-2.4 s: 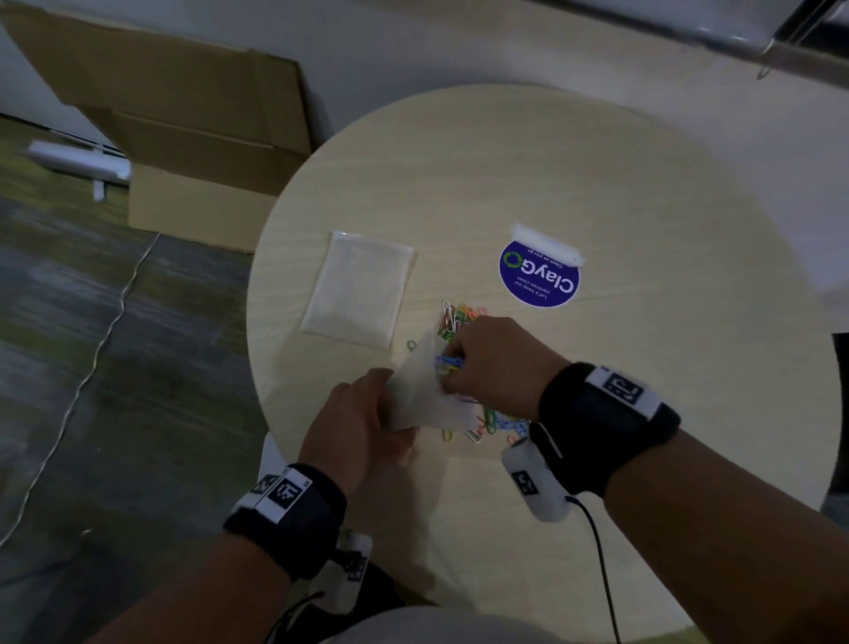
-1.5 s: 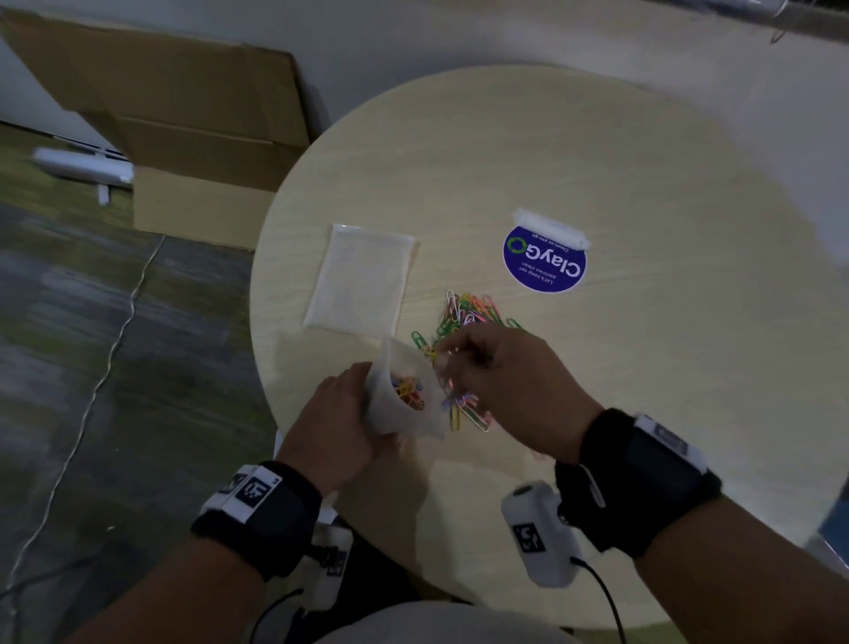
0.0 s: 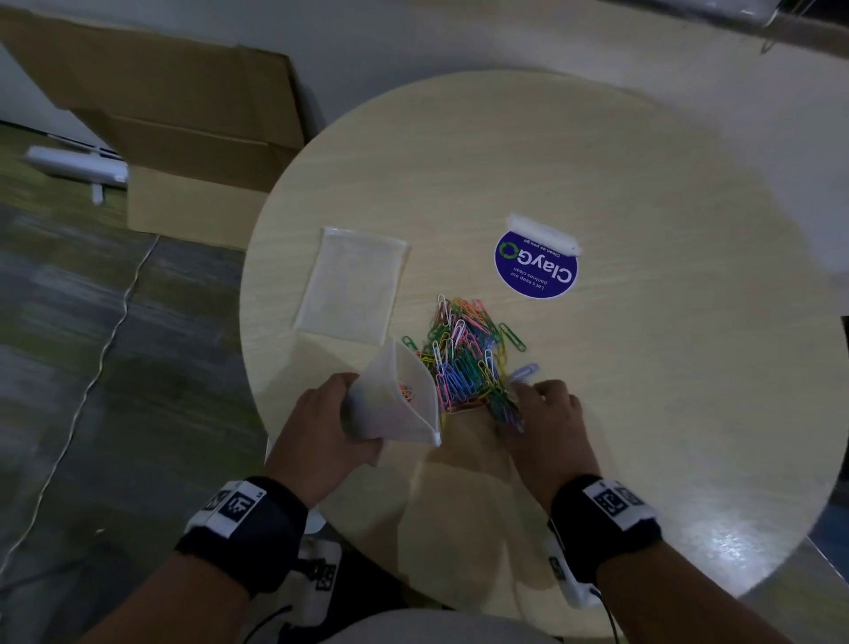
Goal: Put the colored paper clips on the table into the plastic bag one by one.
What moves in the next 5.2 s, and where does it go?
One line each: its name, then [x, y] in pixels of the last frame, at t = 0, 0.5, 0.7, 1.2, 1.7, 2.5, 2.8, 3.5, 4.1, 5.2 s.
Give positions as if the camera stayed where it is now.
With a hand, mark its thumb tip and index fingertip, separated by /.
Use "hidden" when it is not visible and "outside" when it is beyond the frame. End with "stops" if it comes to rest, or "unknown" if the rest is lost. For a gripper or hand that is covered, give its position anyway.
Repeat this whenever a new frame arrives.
translucent plastic zip bag: [395, 397] [403, 392] [409, 386] [418, 389] [398, 391] [404, 389] [414, 379] [421, 369] [422, 371] [410, 393]
small bunch of colored paper clips: [505, 405] [525, 392] [531, 366] [440, 360] hidden hidden hidden hidden hidden hidden
small bunch of colored paper clips: hidden hidden hidden hidden hidden [491, 372] [507, 363] [494, 327] [452, 362] hidden
left hand: [381, 451]/[366, 388] [387, 448]/[372, 387] [394, 435]/[372, 379] [407, 429]/[388, 387] [390, 446]/[367, 387] [396, 446]/[373, 390] [399, 435]/[380, 378] [406, 420]/[387, 374] [410, 423]/[393, 377] [407, 441]/[393, 379]
right hand: [500, 429]/[515, 391] [531, 401]/[523, 393] [528, 379]/[520, 366] [439, 370]/[447, 374] [513, 366]/[545, 347] [493, 386]/[495, 370] [508, 377]/[512, 368] [505, 343]/[500, 335] [461, 377]/[435, 349] [445, 368]/[448, 385]

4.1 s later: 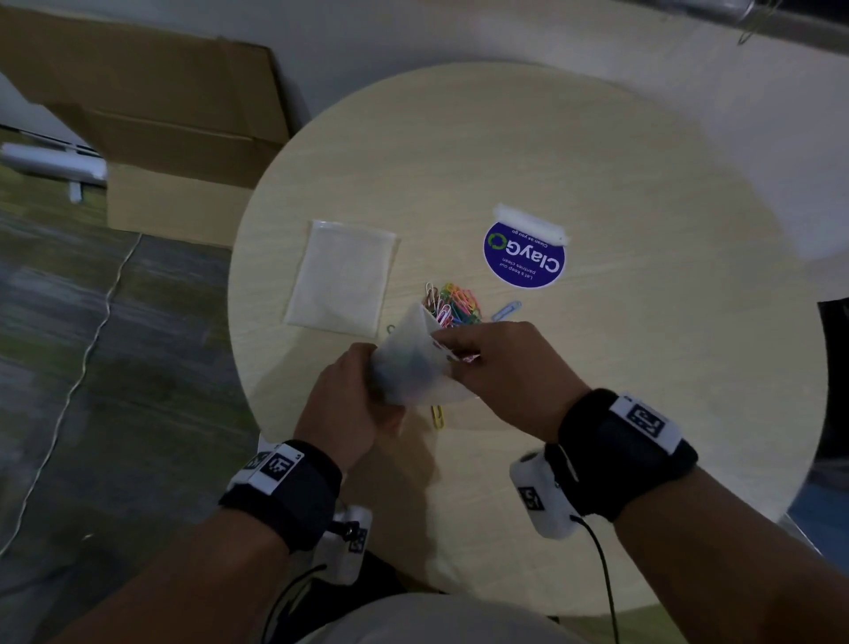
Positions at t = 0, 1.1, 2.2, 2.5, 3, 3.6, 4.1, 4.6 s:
translucent plastic zip bag: [414, 361] [402, 383] [394, 382] [396, 373] [399, 368] [380, 381] stops
small bunch of colored paper clips: hidden hidden [478, 325] [476, 300] [422, 343] hidden hidden hidden
left hand: [403, 413]/[385, 368] [400, 431]/[385, 370] [389, 420]/[369, 363] [389, 417]/[368, 361] [394, 418]/[375, 376] [384, 428]/[358, 377] stops
right hand: [453, 365]/[426, 337] [437, 357]/[440, 373] [480, 327]/[484, 329] [488, 313]/[485, 316] [418, 340]/[415, 327] [509, 372]/[511, 350] [467, 380]/[491, 325] [483, 364]/[481, 360]

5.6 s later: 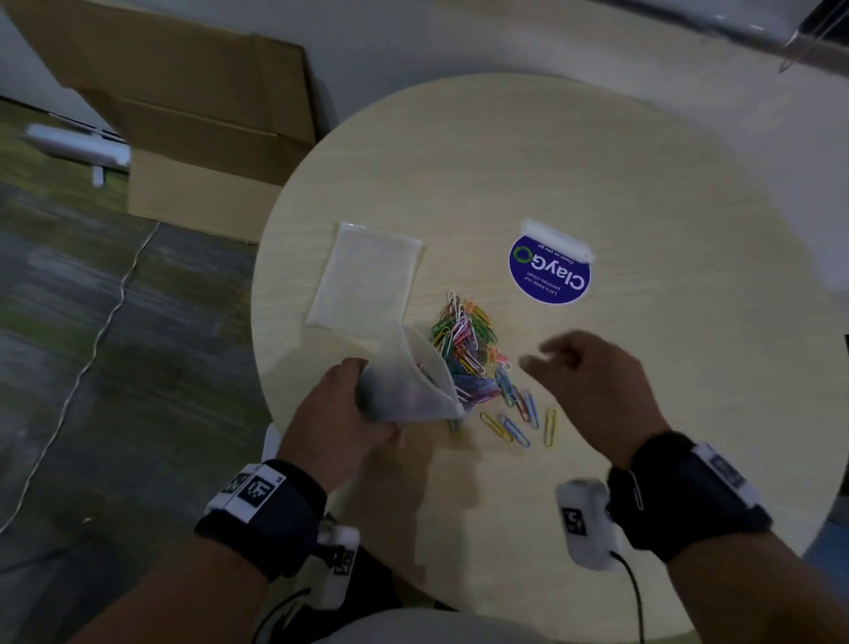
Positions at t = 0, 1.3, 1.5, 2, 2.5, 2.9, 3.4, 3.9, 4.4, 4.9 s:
translucent plastic zip bag: [406, 381] [400, 384] [404, 388] [420, 377] [420, 380] [413, 376] [365, 380] [380, 379] [383, 378] [396, 375]
pile of colored paper clips: [472, 353] [472, 353] [472, 353] [472, 353] [472, 353] [472, 353] [472, 353] [472, 353] [448, 327] [460, 335]
small bunch of colored paper clips: hidden [489, 390] [510, 395] [453, 354] hidden hidden hidden hidden hidden hidden
left hand: [401, 425]/[378, 375] [395, 431]/[374, 371] [395, 430]/[374, 367] [409, 423]/[389, 379] [411, 425]/[396, 377] [404, 417]/[388, 359] [384, 418]/[370, 363] [381, 417]/[373, 361] [384, 416]/[371, 362] [394, 409]/[382, 362]
right hand: [522, 362]/[540, 355] [503, 394]/[507, 393] [518, 386]/[517, 388] [454, 349]/[461, 358] [454, 361]/[460, 363] [443, 347]/[454, 364] [512, 444]/[533, 450] [479, 337]/[492, 338] [478, 332]/[499, 319] [475, 338]/[521, 307]

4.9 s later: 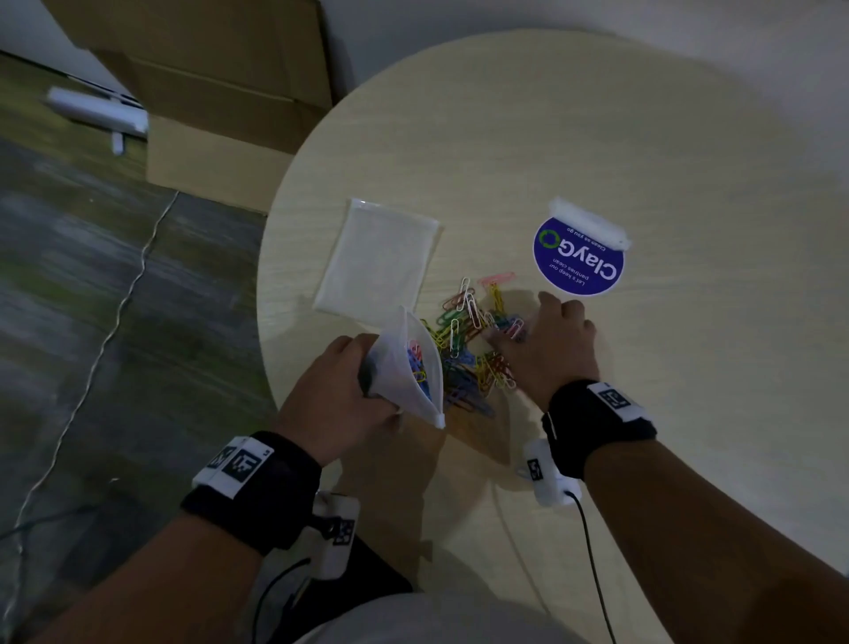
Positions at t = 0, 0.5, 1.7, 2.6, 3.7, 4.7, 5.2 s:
translucent plastic zip bag: [405, 368] [409, 366] [430, 347] [400, 366] [408, 353] [404, 346] [390, 358]
small bunch of colored paper clips: [507, 328] [502, 332] [446, 337] hidden hidden hidden hidden
small bunch of colored paper clips: hidden hidden hidden hidden [492, 301] [421, 330] hidden
left hand: [401, 404]/[390, 353] [400, 402]/[391, 349] [418, 388]/[403, 346] [393, 413]/[378, 345] [394, 401]/[374, 349] [397, 401]/[375, 351] [388, 407]/[367, 355]
right hand: [492, 330]/[544, 298] [499, 339]/[503, 327] [460, 333]/[443, 309] [476, 288]/[517, 280] [495, 309]/[492, 296] [442, 366]/[442, 339] [467, 383]/[509, 340]

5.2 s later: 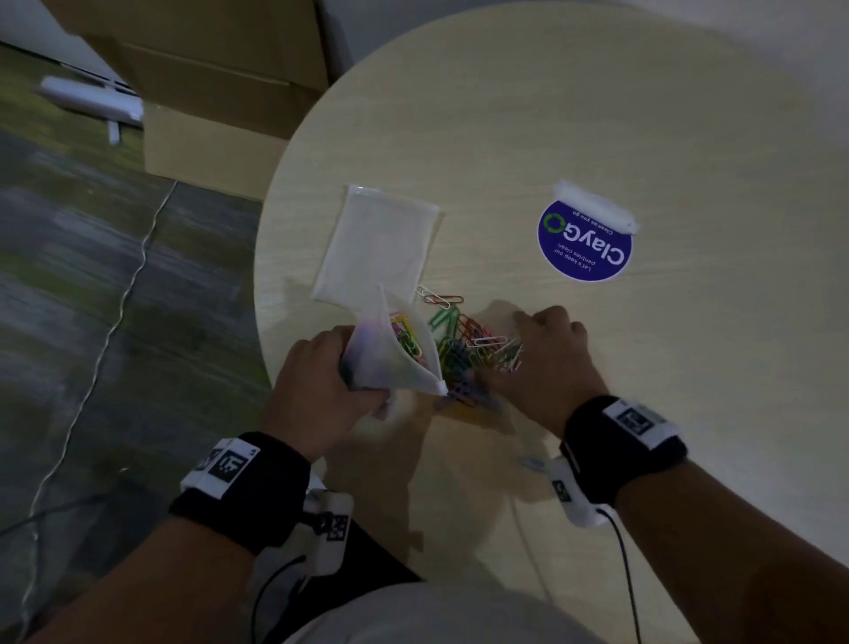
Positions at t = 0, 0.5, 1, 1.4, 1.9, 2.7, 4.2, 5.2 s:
translucent plastic zip bag: [390, 348] [394, 346] [403, 340] [410, 342] [411, 343] [368, 368] [390, 361] [406, 346]
pile of colored paper clips: [472, 351] [485, 392] stops
small bunch of colored paper clips: hidden [482, 340] [486, 293] [435, 319] [427, 332] hidden hidden hidden
small bunch of colored paper clips: hidden hidden hidden hidden hidden [435, 329] [469, 347] [429, 338]
left hand: [389, 398]/[367, 346] [388, 399]/[369, 348] [396, 390]/[370, 344] [402, 391]/[378, 353] [401, 396]/[381, 357] [379, 410]/[354, 352] [385, 406]/[363, 356] [398, 391]/[376, 358]
right hand: [469, 373]/[513, 328] [493, 359]/[489, 339] [495, 313]/[484, 297] [443, 333]/[441, 327] [444, 319]/[416, 297] [461, 291]/[462, 270] [470, 362]/[478, 340] [436, 288]/[427, 277]

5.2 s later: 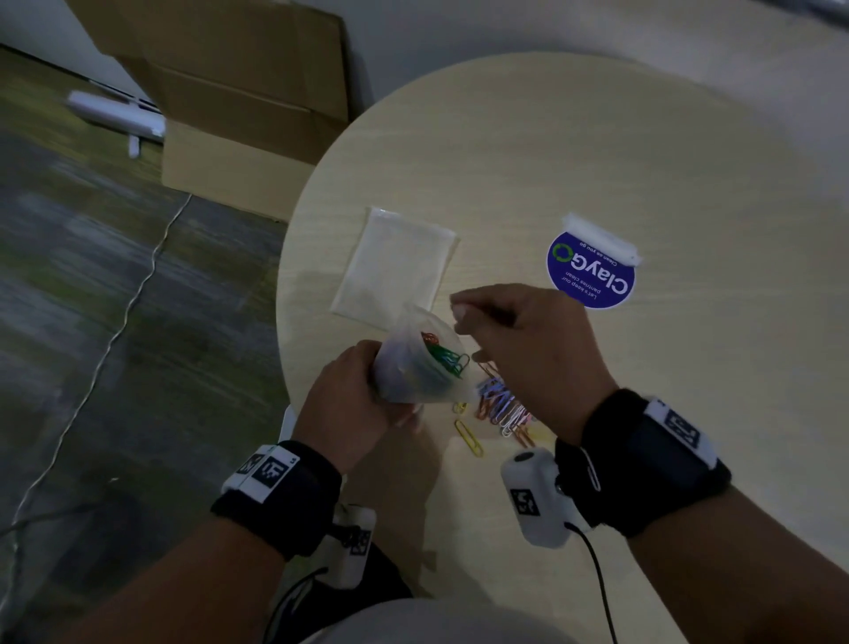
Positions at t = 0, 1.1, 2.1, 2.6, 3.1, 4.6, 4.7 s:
translucent plastic zip bag: [422, 361] [369, 389] [389, 392] [403, 392] [417, 378] [391, 384] [396, 384]
pile of colored paper clips: [499, 405] [499, 405] [491, 404] [510, 433] stops
small bunch of colored paper clips: hidden hidden [475, 391] [471, 364] [471, 350] hidden hidden
left hand: [413, 405]/[393, 372] [384, 427]/[365, 360] [400, 442]/[378, 372] [409, 438]/[384, 370] [418, 421]/[398, 366] [396, 439]/[373, 378] [401, 438]/[376, 377]
right hand: [461, 307]/[452, 296] [477, 352]/[480, 360] [483, 415]/[484, 389] [495, 387]/[501, 388] [485, 346]/[482, 347] [483, 379]/[489, 379] [484, 371]/[496, 381]

